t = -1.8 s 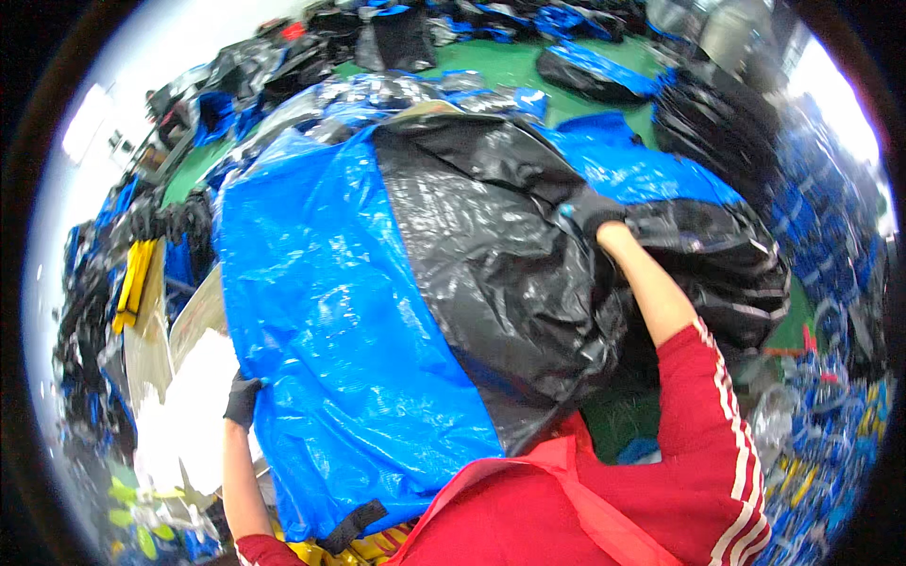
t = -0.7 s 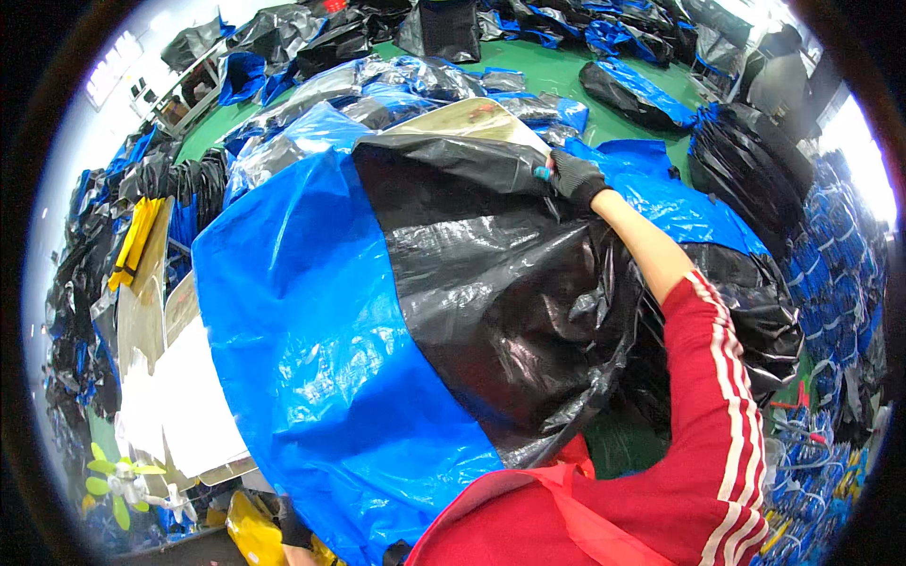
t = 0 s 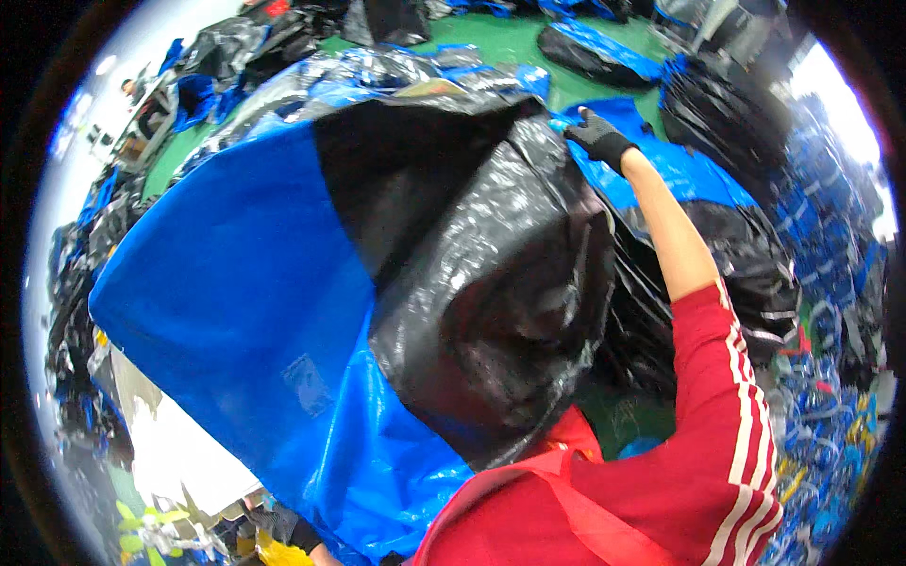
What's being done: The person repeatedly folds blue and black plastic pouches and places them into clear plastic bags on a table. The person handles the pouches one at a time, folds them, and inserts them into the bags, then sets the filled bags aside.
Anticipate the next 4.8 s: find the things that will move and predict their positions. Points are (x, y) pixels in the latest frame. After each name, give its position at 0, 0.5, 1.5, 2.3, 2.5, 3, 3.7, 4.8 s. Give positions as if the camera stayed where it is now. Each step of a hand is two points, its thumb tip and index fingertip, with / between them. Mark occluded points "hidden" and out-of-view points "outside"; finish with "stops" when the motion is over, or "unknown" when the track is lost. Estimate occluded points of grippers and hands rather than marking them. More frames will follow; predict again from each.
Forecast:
blue and black plastic pouch: (371, 304) (431, 320) (402, 313) (388, 306) (380, 317) (388, 329) (403, 328) (416, 346)
left hand: (263, 489)/(247, 484) (387, 309)/(368, 267) (486, 297)/(464, 258) (379, 347)/(360, 312) (390, 362)/(368, 327) (404, 376)/(384, 348) (278, 475)/(264, 470) (497, 412)/(480, 399)
right hand: (557, 134)/(568, 128) (643, 322)/(633, 319) (507, 219)/(507, 197) (533, 315)/(498, 297) (544, 318)/(498, 297) (561, 323)/(533, 332) (533, 296)/(520, 294) (497, 298)/(490, 290)

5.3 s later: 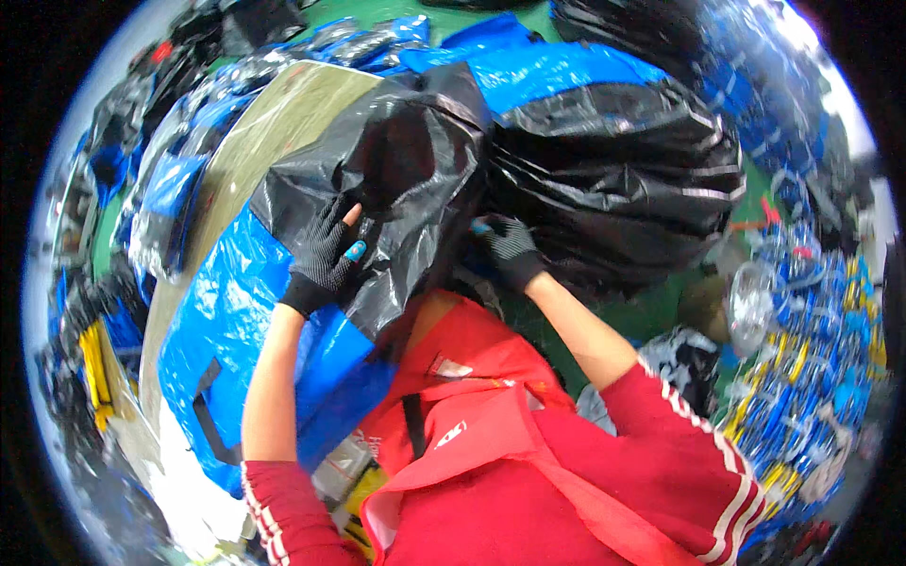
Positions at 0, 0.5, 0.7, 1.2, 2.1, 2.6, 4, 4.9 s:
blue and black plastic pouch: (323, 269) (320, 249) (317, 254) (311, 258) (311, 286) (312, 278) (303, 278) (306, 317)
left hand: (361, 247)/(358, 208) (377, 260)/(362, 210) (376, 264)/(364, 218) (373, 261)/(368, 219) (379, 261)/(373, 216) (376, 268)/(376, 222) (361, 267)/(360, 219) (294, 500)/(290, 497)
right hand: (478, 211)/(475, 208) (408, 211)/(397, 212) (406, 216)/(394, 220) (436, 208)/(439, 211) (420, 265)/(419, 251) (389, 246)/(379, 234) (390, 243)/(393, 238) (368, 370)/(311, 338)

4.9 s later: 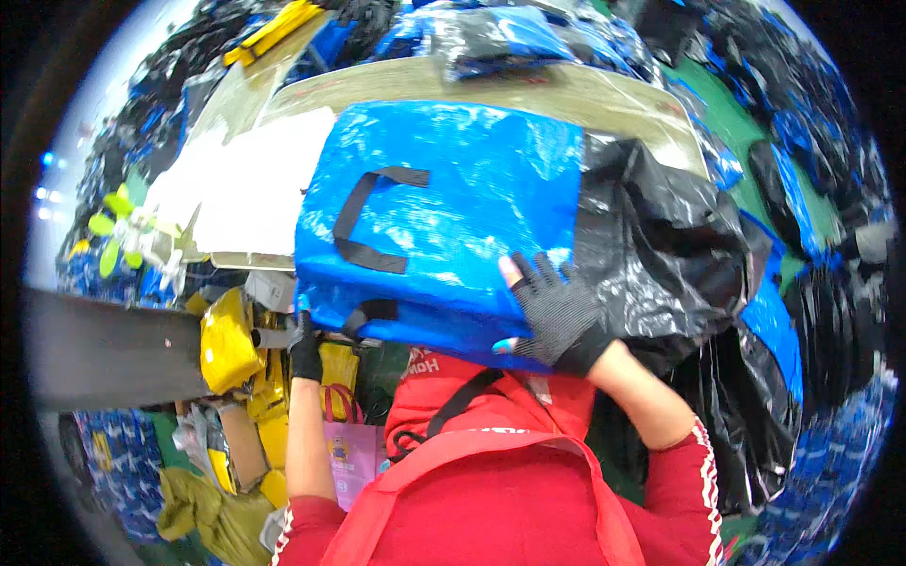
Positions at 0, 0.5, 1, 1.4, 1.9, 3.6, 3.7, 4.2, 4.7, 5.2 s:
blue and black plastic pouch: (512, 238) (524, 247) (542, 255) (597, 255) (594, 250) (595, 285) (594, 287) (600, 292) (582, 285) (551, 245)
left hand: (297, 301)/(292, 293) (294, 279)/(291, 270) (422, 246)/(417, 218) (673, 238)/(695, 200) (654, 252)/(665, 215) (683, 283)/(699, 262) (672, 280)/(685, 266) (658, 295)/(681, 272) (645, 310)/(682, 288) (581, 302)/(606, 288)
right hand: (514, 329)/(515, 260) (486, 354)/(471, 339) (563, 229)/(578, 191) (759, 257)/(760, 273) (744, 253)/(743, 257) (689, 328)/(686, 319) (696, 332)/(690, 326) (736, 321)/(744, 313) (681, 367)/(687, 338) (635, 230)/(647, 229)

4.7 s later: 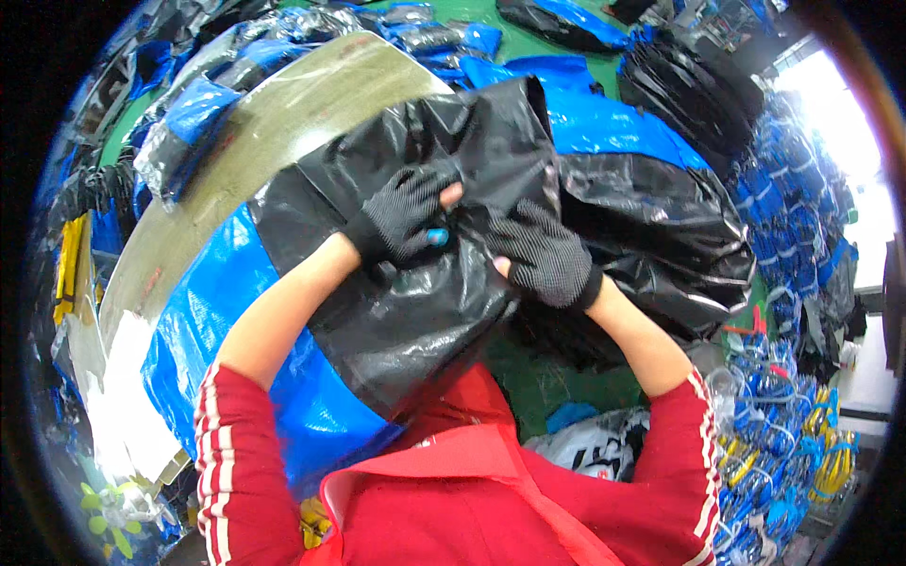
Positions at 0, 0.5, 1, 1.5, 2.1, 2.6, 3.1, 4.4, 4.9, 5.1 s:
blue and black plastic pouch: (347, 290) (315, 271) (296, 300) (266, 310) (300, 284) (311, 274) (316, 262) (271, 279) (255, 293) (272, 301)
left hand: (440, 244)/(459, 193) (374, 294)/(384, 263) (237, 390)/(223, 364) (178, 454)/(179, 450) (297, 277)/(282, 233) (221, 322)/(202, 291) (364, 234)/(335, 189) (372, 215)/(342, 184) (284, 281)/(266, 241) (305, 293)/(280, 250)
right hand: (505, 272)/(481, 243) (381, 184)/(398, 169) (405, 151)/(417, 137) (408, 143)/(422, 136) (401, 151)/(427, 139) (360, 229)/(337, 190) (433, 152)/(430, 128) (357, 211)/(346, 173) (289, 245)/(293, 202) (278, 265)/(275, 228)

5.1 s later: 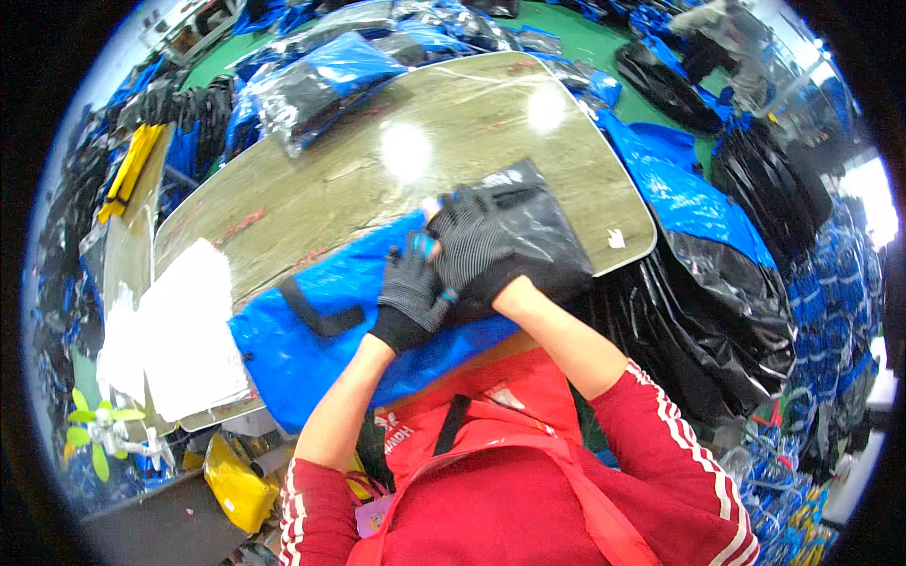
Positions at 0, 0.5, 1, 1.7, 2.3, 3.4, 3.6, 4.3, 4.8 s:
blue and black plastic pouch: (411, 290) (417, 306) (464, 276) (486, 252) (490, 272) (484, 262) (482, 261) (491, 246) (502, 294)
clear plastic bag: hidden hidden hidden hidden hidden (202, 332) (200, 329) (296, 271) (308, 276)
left hand: (446, 292)/(432, 243) (281, 389)/(271, 378) (423, 286)/(391, 245) (527, 277)/(533, 257) (503, 210)/(505, 183) (207, 319)/(204, 320) (206, 313)/(204, 315) (361, 303)/(352, 301) (356, 295)/(350, 293)
right hand: (432, 258)/(435, 219) (369, 289)/(367, 254) (410, 325)/(397, 307) (524, 268)/(526, 225) (536, 317)/(538, 276) (546, 261)/(537, 249) (543, 261)/(536, 245) (564, 253)/(548, 241) (562, 260)/(550, 254)

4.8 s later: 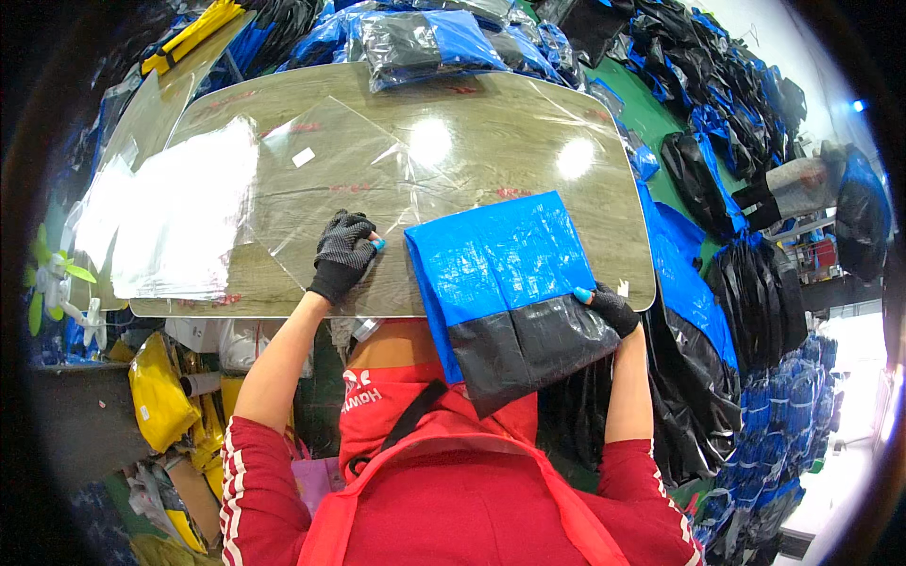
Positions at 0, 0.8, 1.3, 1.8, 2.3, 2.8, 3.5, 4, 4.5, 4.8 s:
blue and black plastic pouch: (510, 297) (408, 350) (402, 344) (408, 358) (450, 365) (451, 369) (450, 368) (456, 361) (440, 236) (540, 246)
clear plastic bag: (337, 205) (400, 205) (409, 205) (428, 213) (465, 246) (461, 292) (447, 302) (457, 317) (386, 187) (498, 219)
left hand: (375, 243)/(369, 239) (366, 304)/(366, 272) (332, 271)/(330, 251) (345, 303)/(342, 286) (397, 379)/(389, 358) (384, 404)/(369, 379) (395, 424)/(384, 396) (404, 395)/(393, 375) (411, 339)/(410, 324) (465, 372)/(449, 325)
right hand: (577, 287)/(564, 280) (482, 252)/(473, 259) (485, 277)/(490, 282) (502, 306)/(500, 307) (512, 372)/(515, 386) (501, 422)/(497, 399) (510, 425)/(497, 404) (510, 421)/(501, 385) (552, 322)/(554, 257) (579, 282)/(615, 209)

